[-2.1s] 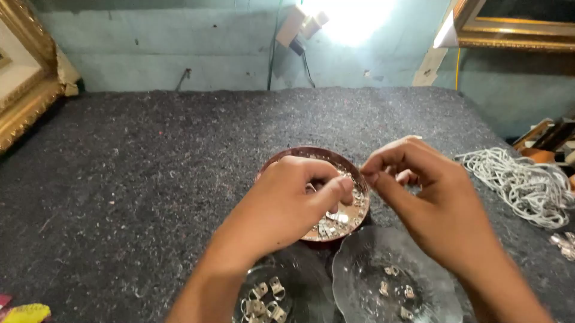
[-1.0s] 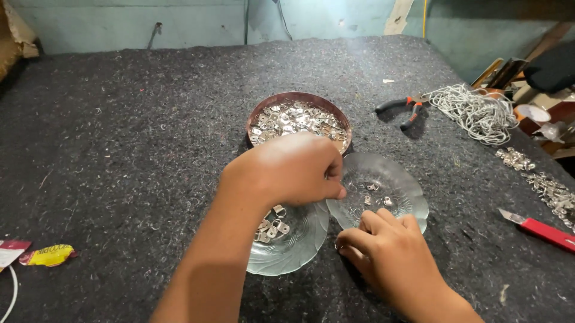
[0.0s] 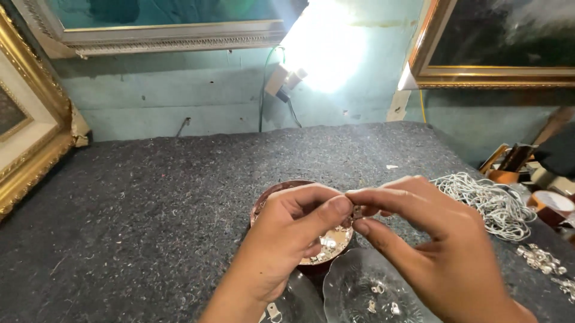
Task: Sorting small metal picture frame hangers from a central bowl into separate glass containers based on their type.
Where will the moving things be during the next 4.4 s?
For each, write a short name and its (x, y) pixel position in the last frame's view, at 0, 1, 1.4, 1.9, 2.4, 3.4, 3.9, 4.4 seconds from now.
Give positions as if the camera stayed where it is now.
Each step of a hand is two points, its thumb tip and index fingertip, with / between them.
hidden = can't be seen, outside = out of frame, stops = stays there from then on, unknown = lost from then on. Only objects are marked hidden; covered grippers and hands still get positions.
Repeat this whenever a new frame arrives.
small silver D-ring hanger: (356, 212) (350, 210) (352, 209) (353, 208) (353, 212) (357, 210) (359, 209) (369, 202)
left hand: (347, 199)/(349, 209) (346, 198)/(351, 207) (348, 200)/(351, 207) (343, 201)/(344, 208) (345, 206)/(345, 207) (347, 207)/(354, 206) (351, 207)/(357, 206) (361, 207)/(370, 199)
right hand: (356, 225)/(353, 201) (353, 217)/(358, 211) (350, 217)/(359, 212) (357, 220)/(366, 201) (360, 220)/(361, 208) (362, 219)/(363, 213) (361, 216)/(361, 214) (373, 207)/(373, 208)

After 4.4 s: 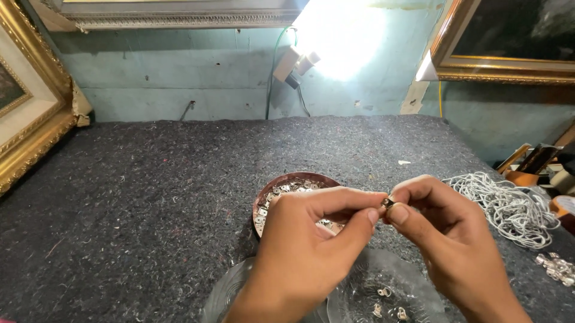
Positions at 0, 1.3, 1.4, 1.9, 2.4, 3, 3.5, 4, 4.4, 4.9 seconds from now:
small silver D-ring hanger: (386, 204) (368, 211) (367, 215) (371, 219) (376, 209) (380, 211) (385, 207) (391, 204) (374, 200) (379, 204)
left hand: (378, 210)/(388, 201) (362, 208)/(365, 217) (362, 207)/(365, 221) (365, 207)/(363, 242) (369, 204)/(368, 216) (372, 204)/(369, 214) (377, 208)/(383, 205) (377, 214)/(394, 204) (367, 202)/(367, 206) (375, 199)/(372, 202)
right hand: (390, 209)/(389, 210) (367, 223)/(372, 199) (362, 224)/(372, 206) (383, 233)/(379, 231) (374, 225)/(380, 218) (383, 225)/(391, 203) (390, 219)/(388, 206) (398, 205)/(390, 202) (375, 210)/(371, 208) (379, 211)/(379, 214)

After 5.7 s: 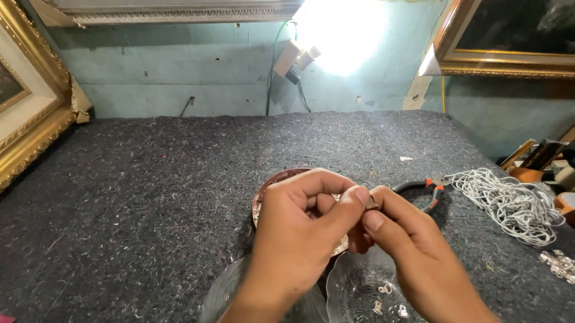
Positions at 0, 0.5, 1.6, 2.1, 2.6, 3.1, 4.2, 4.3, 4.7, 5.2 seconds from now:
small silver D-ring hanger: (372, 203) hidden (407, 243) (408, 309) stops
left hand: (367, 194)/(365, 209) (379, 203)/(377, 224) (370, 226)/(347, 244) (361, 224)/(343, 246) (296, 200)/(280, 218) (303, 203)/(282, 215) (303, 206)/(281, 216) (303, 207)/(283, 218) (301, 205)/(283, 216) (302, 201)/(305, 202)
right hand: (365, 212)/(358, 233) (374, 218)/(384, 250) (417, 250)/(415, 258) (409, 242)/(430, 278) (371, 246)/(368, 245) (325, 226)/(334, 214) (329, 222)/(329, 221) (331, 223)/(330, 221) (335, 225)/(333, 216) (312, 209)/(328, 198)

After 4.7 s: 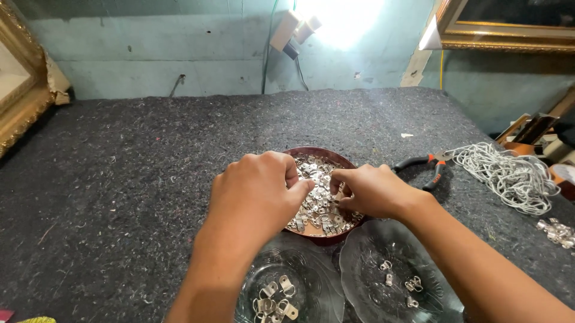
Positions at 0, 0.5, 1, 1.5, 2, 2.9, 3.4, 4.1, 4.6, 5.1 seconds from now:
small silver D-ring hanger: hidden hidden hidden hidden hidden (362, 178) (372, 179) (367, 179) (363, 191) (361, 188)
left hand: (313, 185)/(294, 196) (314, 180)/(317, 181) (295, 163)/(298, 170) (294, 165)/(293, 171) (291, 165)/(292, 171) (352, 169)/(352, 191) (359, 171)/(359, 188) (359, 173)/(348, 194) (356, 182)/(350, 196) (360, 173)/(354, 196)
right hand: (341, 205)/(339, 196) (322, 188)/(339, 177) (335, 208)/(325, 211) (314, 215)/(314, 208) (321, 210)/(315, 208) (376, 178)/(401, 180) (384, 176)/(408, 175) (370, 189)/(374, 170) (362, 204)/(365, 196) (364, 196)/(364, 191)

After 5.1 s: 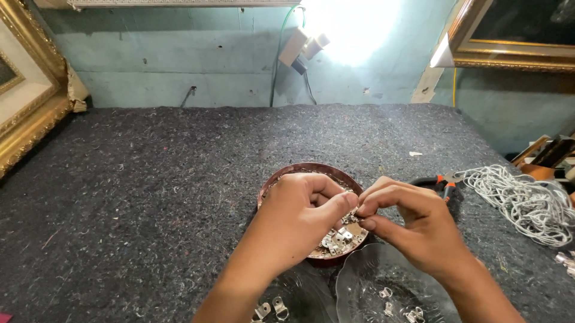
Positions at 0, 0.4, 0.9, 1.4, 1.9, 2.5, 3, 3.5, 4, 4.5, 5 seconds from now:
small silver D-ring hanger: (357, 212) (359, 199) (359, 206) (364, 199) (372, 197) (376, 201) (377, 189) (362, 187) (366, 180) (363, 185) (368, 188)
left hand: (356, 197)/(348, 220) (354, 200)/(349, 219) (353, 195)/(344, 216) (375, 213)/(366, 200) (375, 210)/(369, 200) (379, 211)/(377, 203) (372, 196)/(376, 186) (358, 182)/(354, 177) (372, 191)/(361, 181) (369, 195)/(368, 177) (365, 189)/(365, 187)
right hand: (360, 221)/(360, 215) (370, 208)/(363, 205) (361, 215)/(367, 207) (367, 213)/(381, 199) (370, 210)/(387, 203) (377, 207)/(387, 194) (382, 191)/(392, 166) (364, 198)/(379, 167) (370, 192)/(384, 169) (362, 196)/(382, 172) (366, 197)/(375, 182)

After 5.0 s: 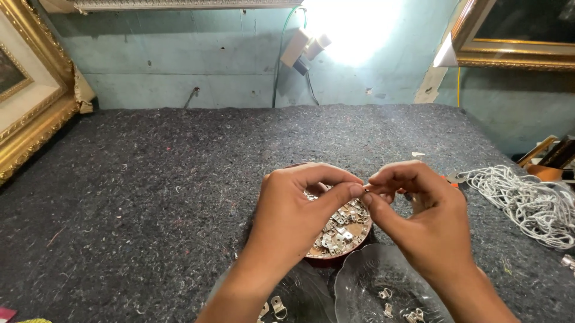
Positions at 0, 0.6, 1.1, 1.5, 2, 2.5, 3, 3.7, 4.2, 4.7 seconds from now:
small silver D-ring hanger: (367, 188) (359, 187) (369, 184) (371, 186) (361, 185) (367, 184) (363, 179) (431, 235) (406, 298) (406, 298)
left hand: (363, 188)/(363, 186) (351, 183)/(359, 183) (360, 191)/(364, 185) (361, 193)/(366, 188) (346, 192)/(355, 190) (355, 190)/(362, 191) (355, 188)/(357, 190) (355, 220)/(352, 226) (345, 226)/(340, 231) (321, 209)/(316, 210)
right hand: (365, 196)/(374, 181) (364, 191)/(368, 176) (371, 189)/(376, 171) (372, 191)/(401, 188) (360, 190)/(359, 185) (368, 192)/(366, 193) (367, 187)/(366, 191) (446, 237)/(430, 239) (447, 223)/(432, 223) (368, 224)/(364, 220)

